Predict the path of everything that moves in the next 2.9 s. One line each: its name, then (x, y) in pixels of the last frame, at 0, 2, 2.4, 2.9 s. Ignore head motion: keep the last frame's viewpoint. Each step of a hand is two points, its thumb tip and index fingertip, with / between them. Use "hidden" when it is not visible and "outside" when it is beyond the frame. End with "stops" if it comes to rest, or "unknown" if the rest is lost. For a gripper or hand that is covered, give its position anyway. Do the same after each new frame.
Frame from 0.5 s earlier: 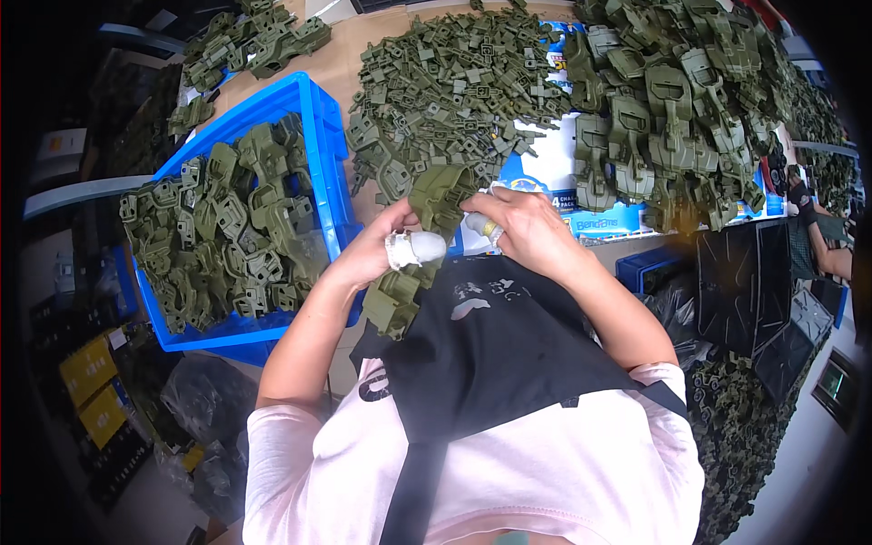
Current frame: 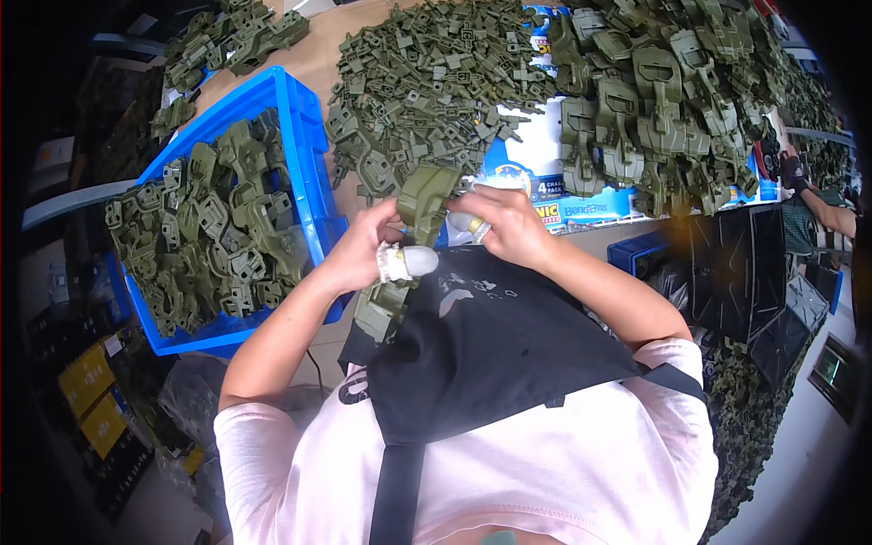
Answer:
stack of olive green plastic shells: (405, 245) (401, 243) (274, 225) (390, 156)
small stack of olive green plastic shells: (364, 157) (364, 157) (362, 135) hidden
left hand: (424, 263)/(430, 212) (384, 203)/(404, 199) (242, 222)/(273, 193) (416, 166)/(375, 129)
right hand: (477, 220)/(452, 208) (461, 271)/(429, 267) (392, 179)/(380, 131) (442, 232)/(440, 160)

